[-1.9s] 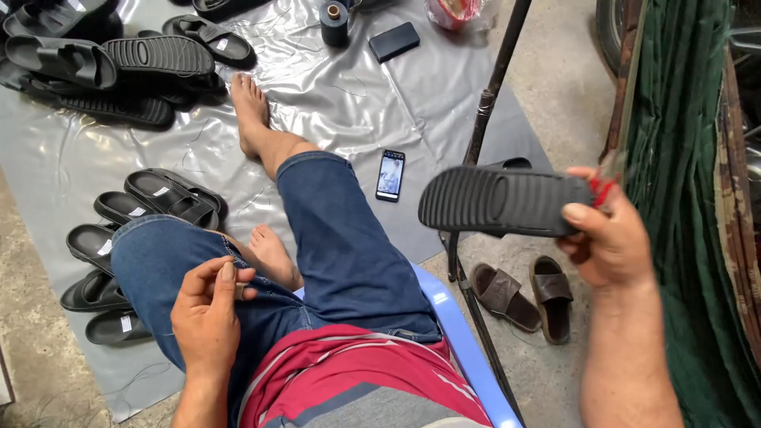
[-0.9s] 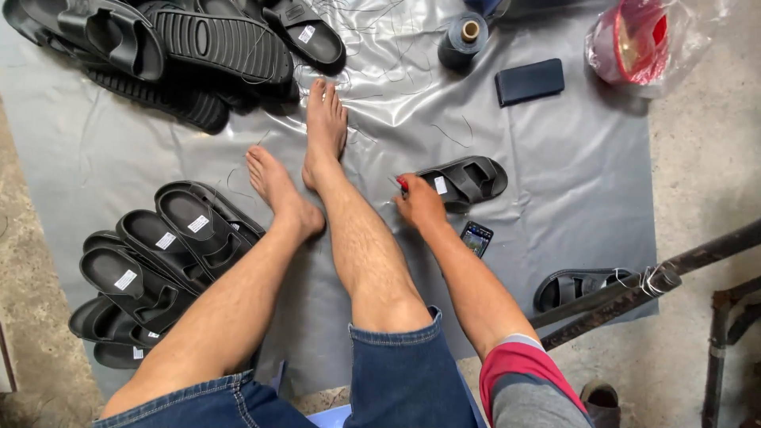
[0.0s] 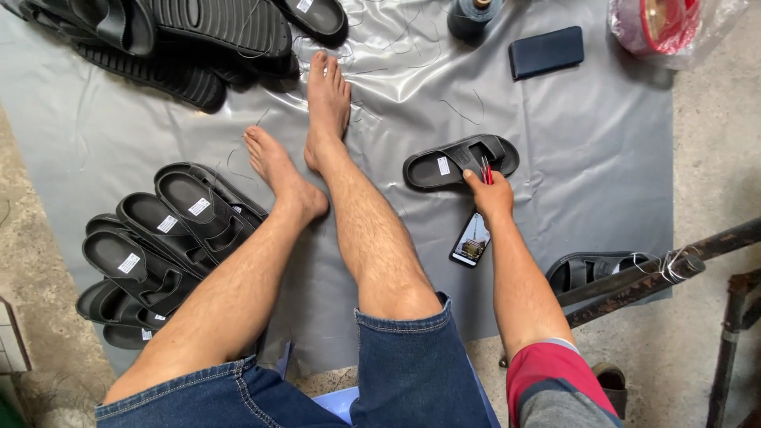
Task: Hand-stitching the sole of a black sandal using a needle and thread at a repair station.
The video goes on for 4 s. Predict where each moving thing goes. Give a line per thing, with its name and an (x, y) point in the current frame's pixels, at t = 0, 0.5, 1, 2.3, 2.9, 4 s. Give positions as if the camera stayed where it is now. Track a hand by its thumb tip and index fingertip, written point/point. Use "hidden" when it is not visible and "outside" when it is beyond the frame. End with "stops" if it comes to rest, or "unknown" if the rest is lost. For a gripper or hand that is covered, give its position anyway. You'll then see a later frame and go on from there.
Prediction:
smartphone with lit screen: (472, 238) (472, 238) (476, 234) (472, 187) (474, 187) (492, 212)
red thread snips: (486, 172) (513, 195) (498, 228) (486, 187) (492, 188) (509, 213)
right hand: (463, 175)/(477, 178) (500, 191)/(498, 199) (460, 228)/(492, 238) (449, 188)/(482, 190) (454, 185)/(489, 189) (476, 208)/(503, 217)

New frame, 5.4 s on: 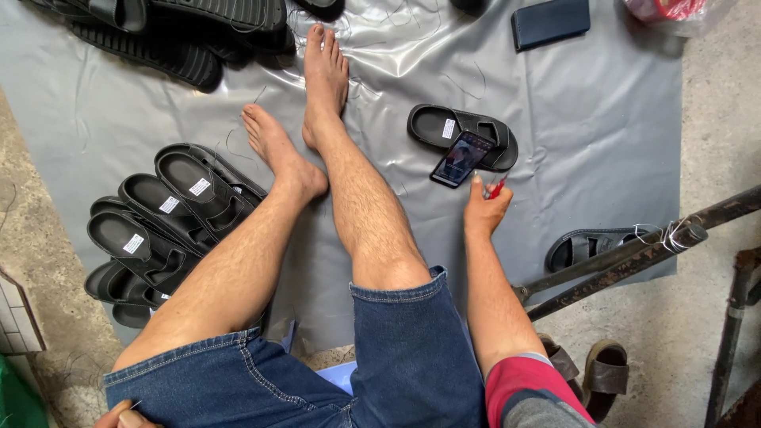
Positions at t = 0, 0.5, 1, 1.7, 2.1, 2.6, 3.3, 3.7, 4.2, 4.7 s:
red thread snips: (496, 188) (498, 231) hidden hidden hidden hidden hidden hidden hidden outside
black slide sandal: (203, 193) (203, 193) (203, 193) (190, 228) (20, 419) outside outside outside outside outside
left hand: (246, 108)/(243, 115) (263, 112)/(245, 101) (198, 296)/(203, 286) (214, 275)/(223, 278) outside outside outside outside outside outside
right hand: (477, 179)/(490, 190) (482, 233)/(483, 235) (221, 95)/(250, 82) (232, 87)/(228, 66) (206, 114)/(247, 75) outside outside outside outside outside

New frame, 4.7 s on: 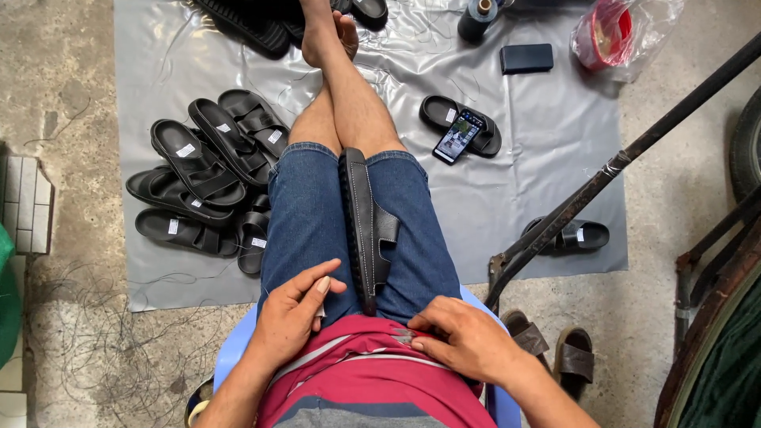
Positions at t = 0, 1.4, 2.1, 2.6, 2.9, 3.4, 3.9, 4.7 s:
red thread snips: (407, 338) (423, 341) stops
left hand: (326, 283)/(339, 264) (358, 313)/(345, 251) (359, 311)/(347, 253) (360, 311)/(348, 254) (364, 308)/(352, 253) (367, 306)/(355, 251) (378, 304)/(367, 250) (349, 307)/(342, 254)
right hand: (416, 345)/(412, 331) (400, 307)/(378, 292) (398, 299)/(374, 292) (401, 303)/(375, 294) (404, 304)/(378, 292) (395, 297)/(375, 291) (390, 290)/(380, 281) (362, 318)/(353, 308)

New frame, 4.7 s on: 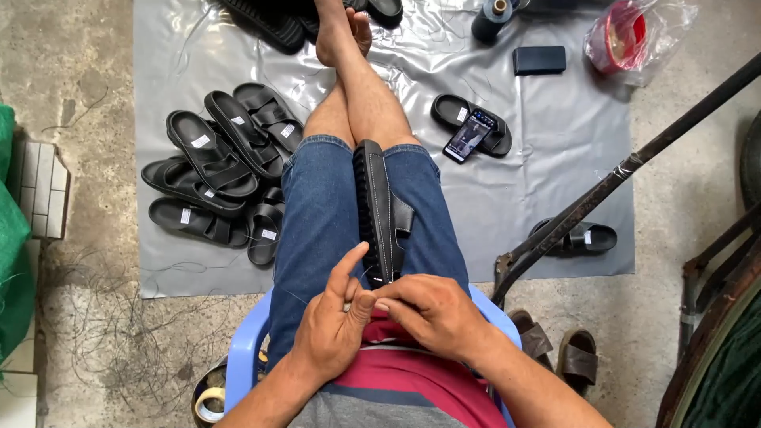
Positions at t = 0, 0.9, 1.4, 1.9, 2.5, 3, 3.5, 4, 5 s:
metal stitching needle: hidden (378, 282) (380, 281) (381, 280) (474, 263) (545, 249) (401, 283) (444, 224) (388, 50)
thin stitching thread: hidden hidden hidden hidden hidden (410, 278) (338, 296) (418, 259) (392, 176)
left hand: (368, 296)/(360, 245) (372, 294)/(368, 264) (367, 335)/(373, 335) (356, 290)/(348, 268) (353, 299)/(394, 268) (324, 294)/(337, 256) outside (3, 372)/outside (392, 285)/(370, 225)
right hand: (381, 307)/(371, 297) (390, 276)/(389, 281) (386, 283)/(384, 290) (398, 295)/(382, 275) (412, 299)/(390, 281) (539, 254)/(552, 237) (417, 284)/(414, 279) (446, 244)/(453, 243) (389, 71)/(397, 66)

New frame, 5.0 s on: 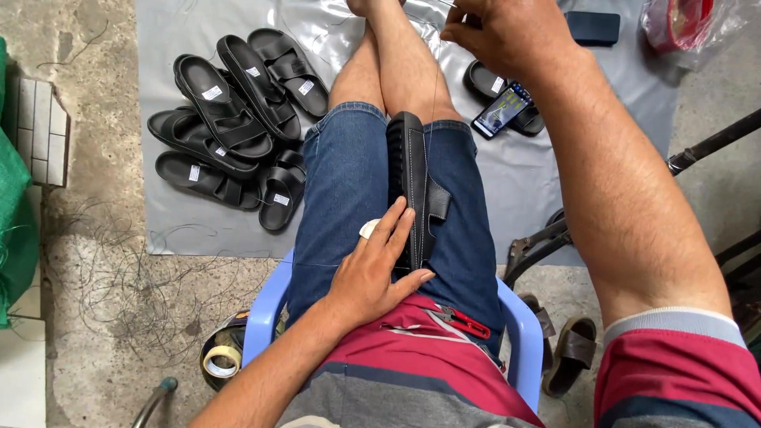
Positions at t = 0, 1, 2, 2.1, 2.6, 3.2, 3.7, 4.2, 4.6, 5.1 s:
metal stitching needle: (449, 5) hidden hidden (455, 258) hidden hidden (446, 278) (584, 237) (720, 198) (677, 193)
thin stitching thread: (433, 155) (479, 268) hidden hidden (486, 271) (468, 275) (449, 282) (471, 262) (517, 266) (470, 268)
left hand: (429, 276)/(411, 210) (434, 276)/(422, 193) (433, 271)/(436, 223) (431, 284)/(427, 231) (419, 292)/(414, 237) (419, 291)/(414, 236) (425, 294)/(415, 234) stops
right hand: (448, 31)/(457, 26) (556, 234)/(562, 225) (446, 270)/(446, 255) (454, 279)/(448, 252) (595, 252)/(590, 243) outside (450, 291)/(447, 279) (551, 237)/(552, 235) (679, 205)/(683, 205) (645, 216)/(646, 216)

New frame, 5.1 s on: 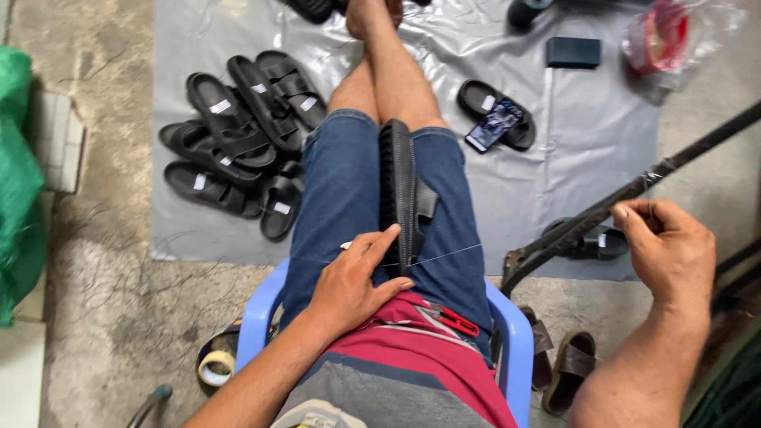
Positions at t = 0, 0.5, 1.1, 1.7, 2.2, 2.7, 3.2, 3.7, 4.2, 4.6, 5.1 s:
metal stitching needle: (647, 188) (538, 218) (408, 255) (406, 258) (404, 258) (401, 259) (401, 260) (401, 257) (402, 253) (442, 243) hidden
thin stitching thread: (452, 252) (313, 252) (313, 252) (313, 252) hidden hidden hidden hidden hidden (429, 258) (322, 273)
left hand: (409, 282)/(397, 225) (405, 281)/(396, 223) (399, 277)/(396, 222) (401, 275)/(397, 223) (404, 274)/(399, 222) (411, 274)/(407, 223) (383, 273)/(387, 247) (403, 286)/(410, 283) (396, 266)/(403, 240) (402, 268)/(413, 237) (417, 260)/(422, 254)
right hand: (619, 210)/(621, 210) (499, 244)/(503, 221) (440, 264)/(415, 252) (441, 264)/(412, 256) (440, 269)/(411, 256) (431, 265)/(417, 256) (425, 265)/(414, 256) (421, 264)/(410, 255) (422, 264)/(411, 255) (484, 262)/(452, 237) (436, 269)/(429, 232)

